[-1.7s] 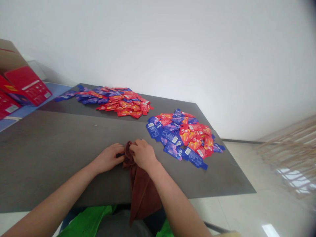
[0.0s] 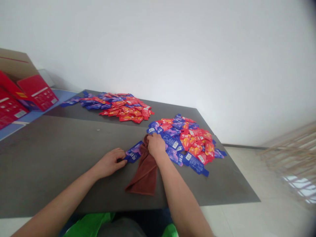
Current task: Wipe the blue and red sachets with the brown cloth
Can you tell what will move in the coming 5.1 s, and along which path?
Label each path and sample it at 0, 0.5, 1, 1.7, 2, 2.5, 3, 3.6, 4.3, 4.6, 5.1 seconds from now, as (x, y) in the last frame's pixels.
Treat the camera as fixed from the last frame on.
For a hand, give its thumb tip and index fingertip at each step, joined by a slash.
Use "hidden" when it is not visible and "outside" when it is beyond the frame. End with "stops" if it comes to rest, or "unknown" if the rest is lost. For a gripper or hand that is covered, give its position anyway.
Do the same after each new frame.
brown cloth: (145, 170) (144, 174) (144, 168) (148, 200) (148, 197) (148, 197) (148, 197) (150, 196) (150, 186) (145, 187) (144, 189)
blue sachet: (135, 152) (134, 151) (135, 150) (136, 164) (135, 164) (135, 164) (135, 165) (135, 164) (137, 154) (134, 157) (134, 160)
left hand: (127, 161)/(121, 165) (127, 161)/(121, 165) (126, 161)/(121, 165) (127, 163)/(122, 166) (114, 165)/(113, 165) unknown
right hand: (148, 141)/(147, 143) (148, 143)/(145, 144) (146, 140)/(145, 139) (145, 175)/(148, 165) (144, 173)/(148, 167) (144, 172)/(148, 167) (143, 172)/(147, 167) (144, 170)/(150, 166) (148, 153)/(151, 157) (145, 150)/(150, 152) (150, 161)/(153, 152)

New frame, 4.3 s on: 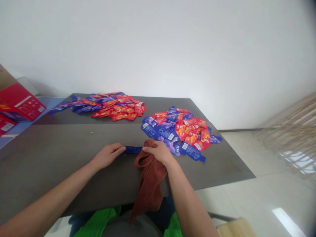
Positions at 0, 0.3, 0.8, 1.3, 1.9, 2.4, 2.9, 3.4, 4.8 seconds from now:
brown cloth: (150, 178) (146, 180) (144, 182) (140, 185) (144, 181) (148, 179) (147, 184) (146, 184) (144, 182)
blue sachet: (133, 150) (132, 154) (132, 156) (127, 156) (134, 156) stops
left hand: (126, 149)/(124, 155) (129, 152)/(121, 158) (126, 159)/(121, 164) (127, 160)/(125, 164) (126, 160)/(122, 165) stops
right hand: (144, 148)/(149, 151) (142, 146)/(147, 147) (147, 155)/(149, 146) (138, 152)/(136, 152) (148, 149)/(145, 150) stops

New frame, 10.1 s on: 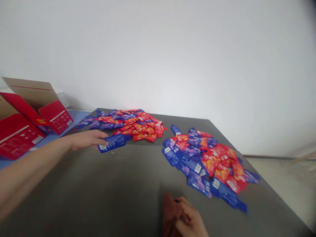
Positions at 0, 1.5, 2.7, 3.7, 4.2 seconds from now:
brown cloth: hidden (156, 235) outside outside outside
blue sachet: (114, 142) (146, 191) (166, 193) (168, 191) (168, 192)
left hand: (110, 145)/(110, 147) (150, 197)/(144, 201) (145, 194)/(140, 199) stops

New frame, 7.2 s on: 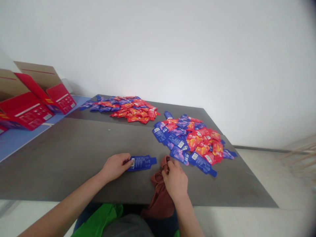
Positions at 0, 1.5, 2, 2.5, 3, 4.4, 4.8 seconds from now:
brown cloth: (160, 194) (161, 195) (161, 196) (152, 190) (149, 189) (159, 187) (153, 191)
blue sachet: (141, 163) (143, 164) (144, 157) (142, 152) (140, 157) (149, 156) (151, 153)
left hand: (132, 161)/(127, 166) (129, 173)/(134, 162) (131, 159)/(134, 161) (137, 157)/(134, 159) (135, 161)/(129, 165) (142, 159)/(135, 163) (141, 159)/(137, 163)
right hand: (166, 169)/(167, 168) (167, 173)/(168, 172) (167, 174)/(168, 173) (150, 166)/(150, 166) (146, 158)/(148, 157) (160, 151)/(158, 153) (149, 157)/(148, 157)

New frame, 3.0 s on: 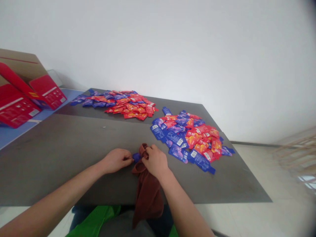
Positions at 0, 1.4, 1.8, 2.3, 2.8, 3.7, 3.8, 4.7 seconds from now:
brown cloth: (148, 188) (157, 185) (152, 190) (153, 189) (151, 190) (154, 190) (156, 186) (152, 172)
blue sachet: (137, 157) (147, 155) (149, 152) (141, 155) (159, 149) (189, 159) stops
left hand: (132, 160)/(126, 165) (140, 157)/(132, 162) (139, 158)/(134, 161) stops
right hand: (144, 157)/(146, 156) (158, 149)/(156, 151) (147, 155)/(146, 156) (151, 153)/(150, 154) (146, 155)/(146, 155) (153, 152)/(152, 151) (156, 149)/(156, 150) (154, 144)/(152, 145)

